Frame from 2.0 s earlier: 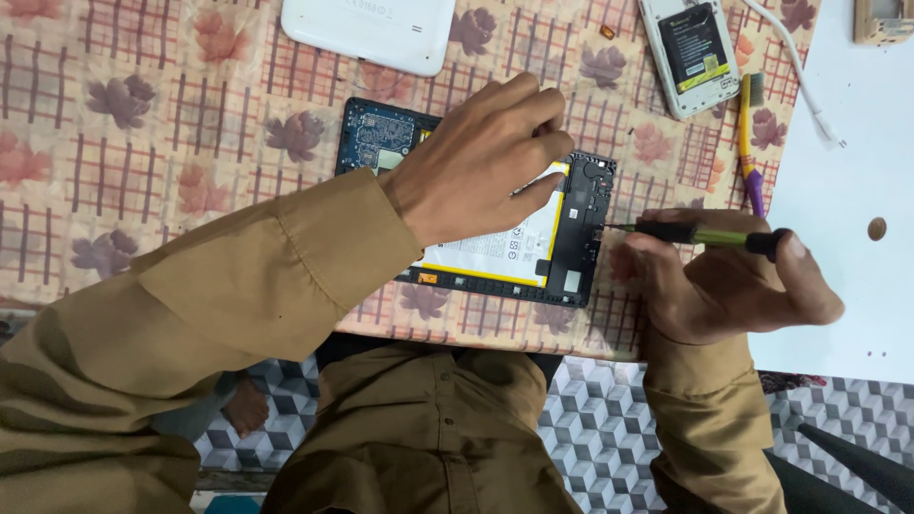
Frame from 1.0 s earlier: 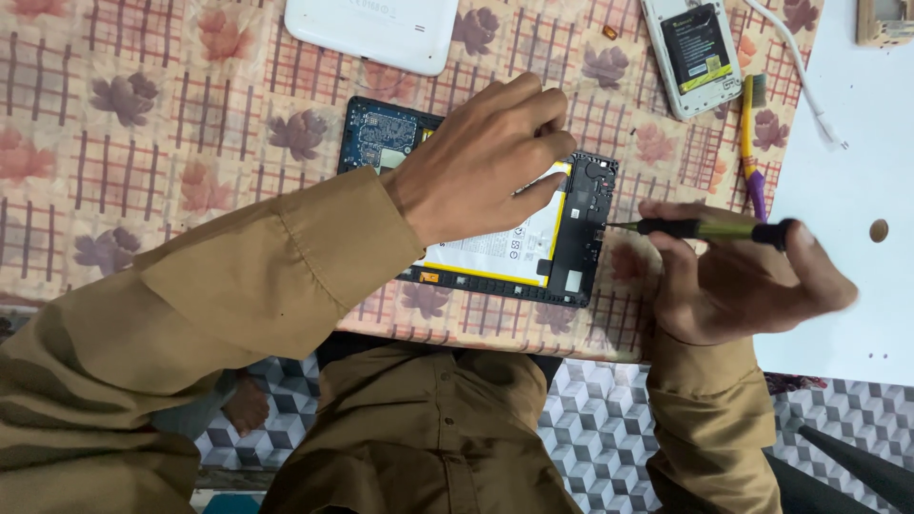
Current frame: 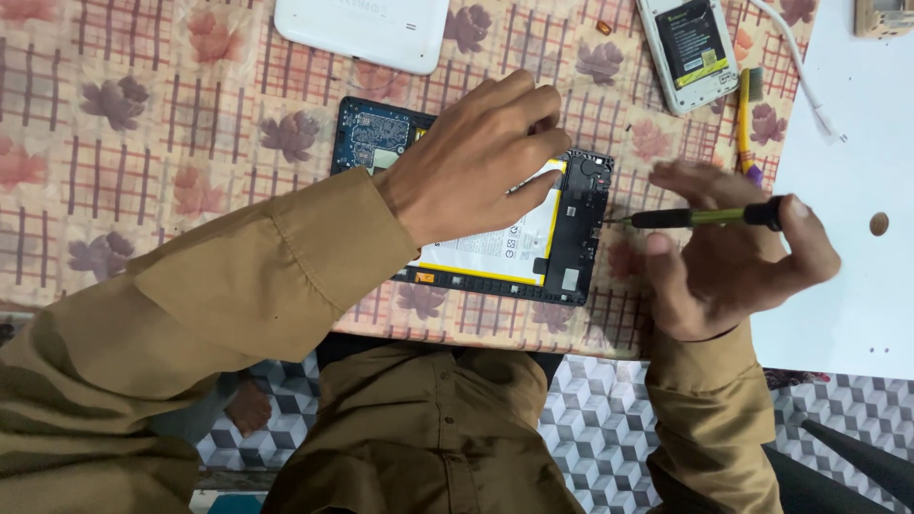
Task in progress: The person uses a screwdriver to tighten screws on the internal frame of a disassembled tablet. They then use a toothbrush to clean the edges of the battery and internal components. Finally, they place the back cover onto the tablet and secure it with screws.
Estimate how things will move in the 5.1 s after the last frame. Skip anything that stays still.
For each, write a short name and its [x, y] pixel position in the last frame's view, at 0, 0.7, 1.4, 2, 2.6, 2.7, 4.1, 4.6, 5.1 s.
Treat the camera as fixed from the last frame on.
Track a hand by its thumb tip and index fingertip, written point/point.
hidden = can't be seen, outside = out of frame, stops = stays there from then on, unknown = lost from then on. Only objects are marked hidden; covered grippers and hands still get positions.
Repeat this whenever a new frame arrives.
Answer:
green and black screwdriver: [694, 217] [693, 220] [693, 230] [693, 230] [687, 229] [687, 229] [693, 229] [689, 227] [679, 233]
left hand: [544, 178]/[552, 144] [543, 180]/[554, 142] [541, 181]/[551, 144] [541, 178]/[552, 143] [522, 117]/[565, 104] [524, 117]/[564, 101] [561, 141]/[557, 122] stops
right hand: [653, 221]/[786, 211] [640, 231]/[767, 228] [646, 227]/[779, 233] [641, 219]/[772, 222] [657, 234]/[763, 233] [664, 234]/[764, 224] [654, 221]/[779, 228] [665, 219]/[771, 222] [620, 228]/[750, 235]

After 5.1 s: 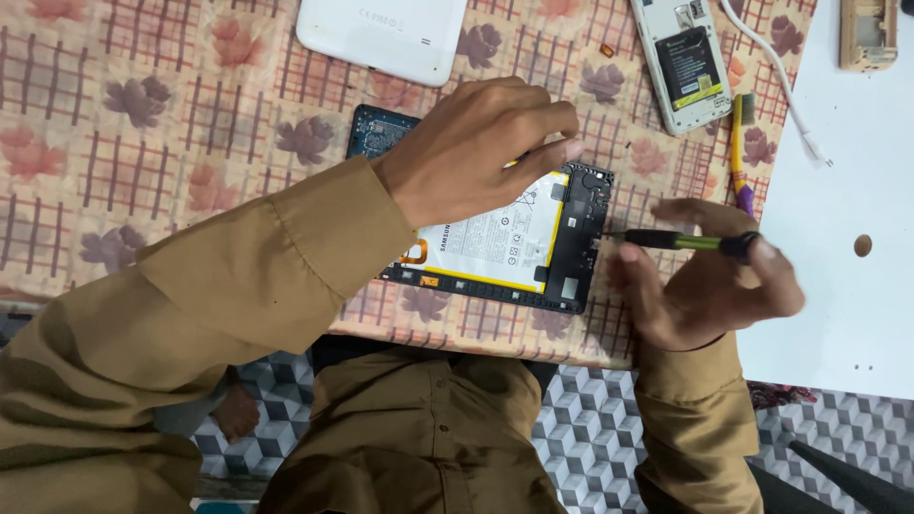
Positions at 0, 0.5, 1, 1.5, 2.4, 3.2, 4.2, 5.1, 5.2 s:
right hand: [624, 236]/[750, 244] [670, 238]/[756, 232] [649, 227]/[766, 221] [646, 231]/[761, 226] [647, 228]/[770, 223] [645, 235]/[767, 228] [647, 228]/[774, 239] [638, 233]/[778, 218] [635, 233]/[780, 218]

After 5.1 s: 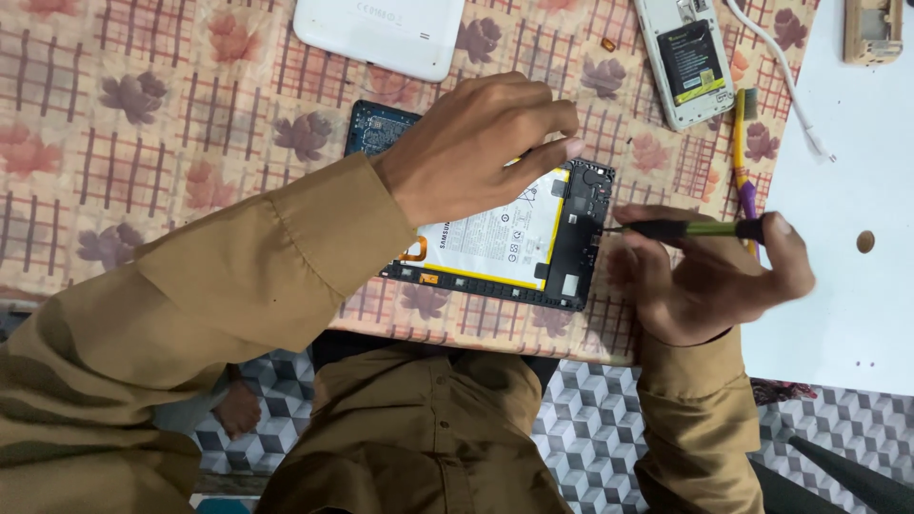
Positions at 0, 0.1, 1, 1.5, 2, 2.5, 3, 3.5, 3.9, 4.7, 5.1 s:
green and black screwdriver: [688, 228] [693, 229] [692, 229] [692, 223] [732, 225] [755, 235] [739, 232] [728, 233] [720, 234] [725, 226] [724, 218]
left hand: [566, 152]/[565, 128] [567, 151]/[561, 132] [568, 151]/[561, 131] [569, 149]/[558, 130] [564, 148]/[552, 132] [515, 205]/[553, 136] [494, 228]/[541, 138] [496, 227]/[533, 151] [496, 227]/[537, 142] [420, 226]/[546, 108] [395, 242]/[533, 141]
right hand: [640, 227]/[782, 211] [637, 227]/[784, 210] [641, 217]/[767, 211] [644, 222]/[767, 216] [688, 219]/[845, 231] [708, 219]/[866, 237] [687, 213]/[832, 235] [694, 212]/[821, 222] [682, 215]/[817, 219] [682, 218]/[828, 211] [678, 218]/[828, 214]

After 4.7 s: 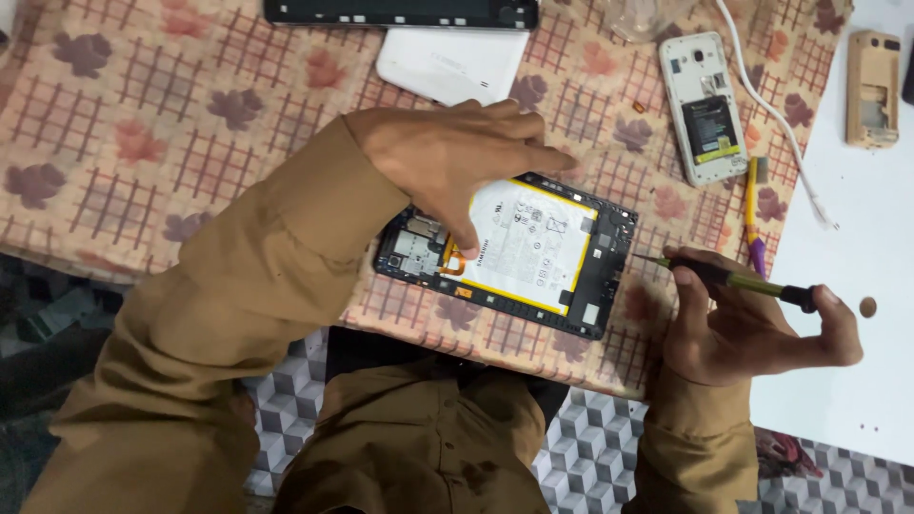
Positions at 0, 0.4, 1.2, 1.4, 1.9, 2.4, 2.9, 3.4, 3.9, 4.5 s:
green and black screwdriver: [728, 278] [727, 272] [732, 278] [730, 277] [733, 278] [726, 272] [750, 269] [765, 271] [795, 276] [762, 174]
opened tablet with exposed battery: [507, 240] [507, 240] [507, 240] [507, 240] [507, 240] [507, 240] [534, 254] [539, 256] [554, 261] [566, 262]
left hand: [457, 254]/[575, 166] [434, 265]/[562, 192] [412, 229]/[526, 133] [386, 222]/[518, 142] [395, 204]/[525, 141] [380, 198]/[515, 146] [416, 219]/[556, 163] [418, 239]/[530, 201] [438, 248]/[509, 220] [450, 247]/[529, 208]
right hand: [690, 269]/[818, 270] [686, 269]/[818, 274] [691, 271]/[830, 275] [690, 272]/[825, 263] [701, 263]/[831, 266] [697, 264]/[811, 272] [725, 253]/[839, 275] [735, 250]/[850, 281] [762, 266]/[893, 292] [728, 175]/[840, 160]

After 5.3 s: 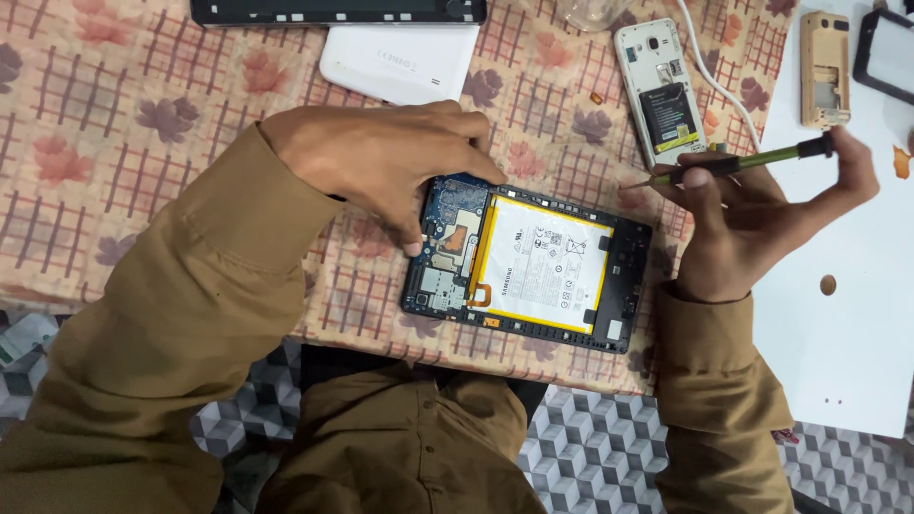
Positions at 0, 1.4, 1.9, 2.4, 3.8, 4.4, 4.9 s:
green and black screwdriver: [733, 166] [722, 204] [745, 208] [744, 212] [759, 225] [719, 187] [780, 263]
left hand: [408, 258]/[497, 197] [631, 248]/[636, 229] [624, 240]/[621, 227] [625, 240]/[620, 227] [594, 245]/[612, 201] [609, 231]/[625, 202] [560, 160]/[570, 150]
right hand: [696, 163]/[827, 144] [717, 202]/[806, 179] [723, 209]/[848, 194] [711, 219]/[833, 200] [728, 225]/[851, 211] [685, 191]/[815, 165] [743, 260]/[881, 248]

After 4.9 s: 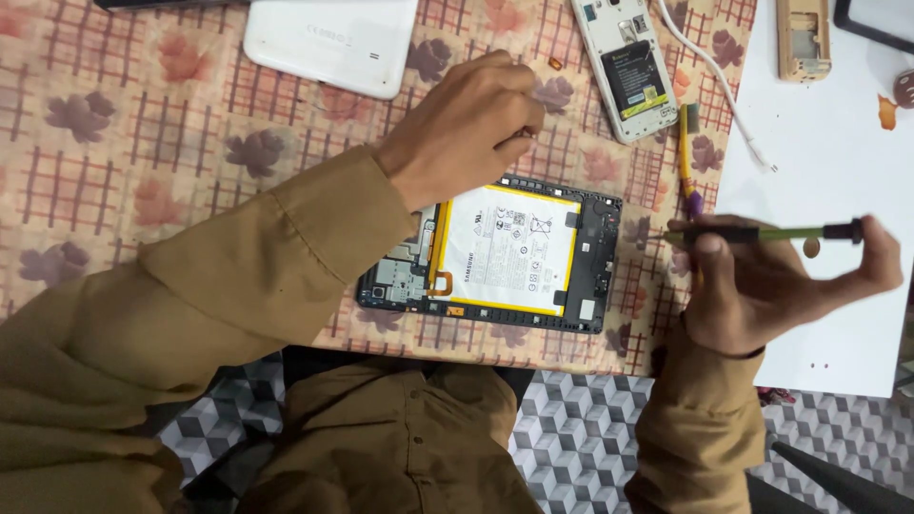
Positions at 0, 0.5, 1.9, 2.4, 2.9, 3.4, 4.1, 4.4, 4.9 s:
green and black screwdriver: [757, 233] [739, 246] [694, 279] [706, 280] [738, 264] [702, 154] [699, 170] stops
yellow and purple toothbrush: [688, 186] [688, 186] [688, 186] [688, 186] [688, 186] [688, 186] [689, 236] [626, 317] [593, 307]
left hand: [525, 134]/[535, 122] [521, 132]/[527, 127] [501, 262]/[553, 180] [503, 263]/[555, 169] [502, 264]/[552, 177] [500, 262]/[548, 185] [499, 268]/[544, 186] [493, 279]/[550, 177] [493, 285]/[551, 178]
right hand: [719, 231]/[861, 211] [706, 242]/[840, 237] [666, 281]/[776, 256] [685, 286]/[797, 252] [700, 261]/[827, 230] [703, 172]/[751, 145] [710, 297]/[710, 261] [625, 381]/[630, 343] [602, 375]/[598, 338]

